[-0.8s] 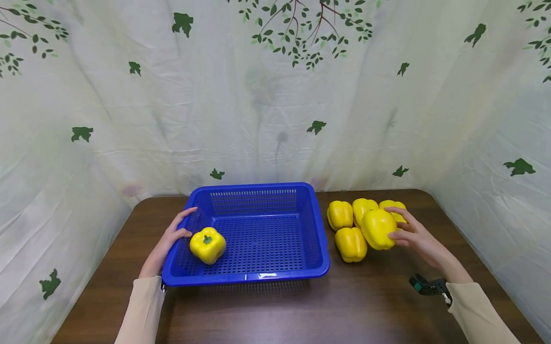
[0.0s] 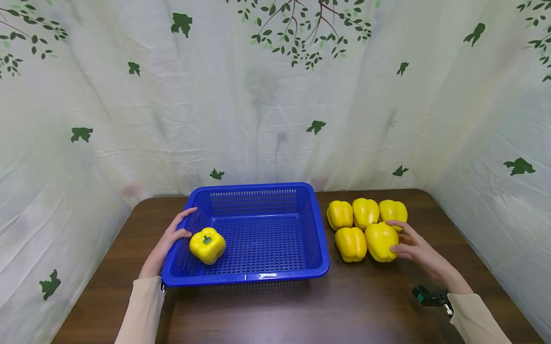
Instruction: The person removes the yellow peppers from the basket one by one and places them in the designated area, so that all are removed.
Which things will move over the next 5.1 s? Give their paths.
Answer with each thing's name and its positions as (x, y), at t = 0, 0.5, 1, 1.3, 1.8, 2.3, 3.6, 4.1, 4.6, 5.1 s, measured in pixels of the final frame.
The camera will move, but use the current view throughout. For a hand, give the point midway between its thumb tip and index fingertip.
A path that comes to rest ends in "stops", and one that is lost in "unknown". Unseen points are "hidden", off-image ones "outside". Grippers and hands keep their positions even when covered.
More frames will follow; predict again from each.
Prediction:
right hand: (381, 234) (380, 236) (379, 239) (381, 235) (379, 220) (362, 211) (292, 208) (269, 207) (250, 215) (228, 233)

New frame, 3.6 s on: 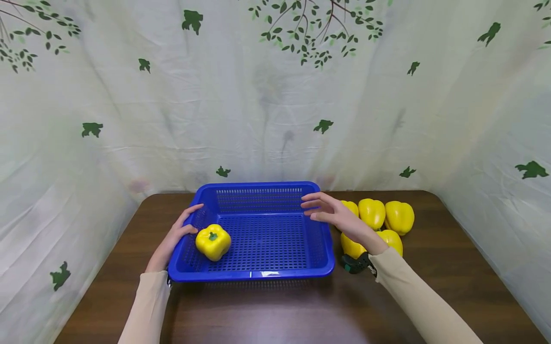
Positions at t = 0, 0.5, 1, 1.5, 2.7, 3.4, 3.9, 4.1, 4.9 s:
yellow bell pepper: (213, 243) (213, 243) (213, 243) (213, 243) (219, 233) (225, 224) stops
right hand: (299, 207) (275, 206) (256, 213) (234, 230) (226, 231) (224, 223) (222, 222) stops

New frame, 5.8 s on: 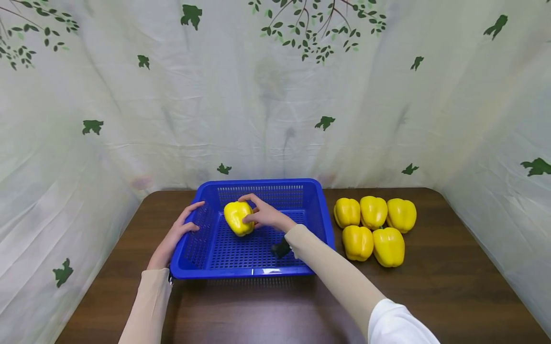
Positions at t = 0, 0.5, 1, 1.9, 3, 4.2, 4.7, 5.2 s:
yellow bell pepper: (239, 219) (250, 215) (263, 210) (289, 206) (322, 203) (360, 208) (377, 212) (390, 216)
right hand: (232, 211) (244, 207) (258, 201) (285, 198) (320, 195) (359, 201) (376, 203) (391, 208)

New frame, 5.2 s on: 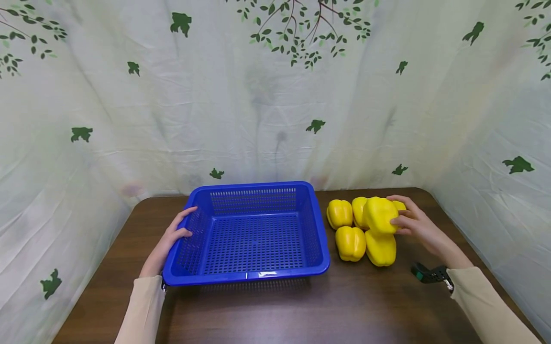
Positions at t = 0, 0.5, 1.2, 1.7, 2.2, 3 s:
yellow bell pepper: (381, 216) (395, 219) (409, 229) (412, 242) (409, 246) (410, 246)
right hand: (381, 208) (396, 211) (409, 220) (412, 232) (408, 237) (409, 239)

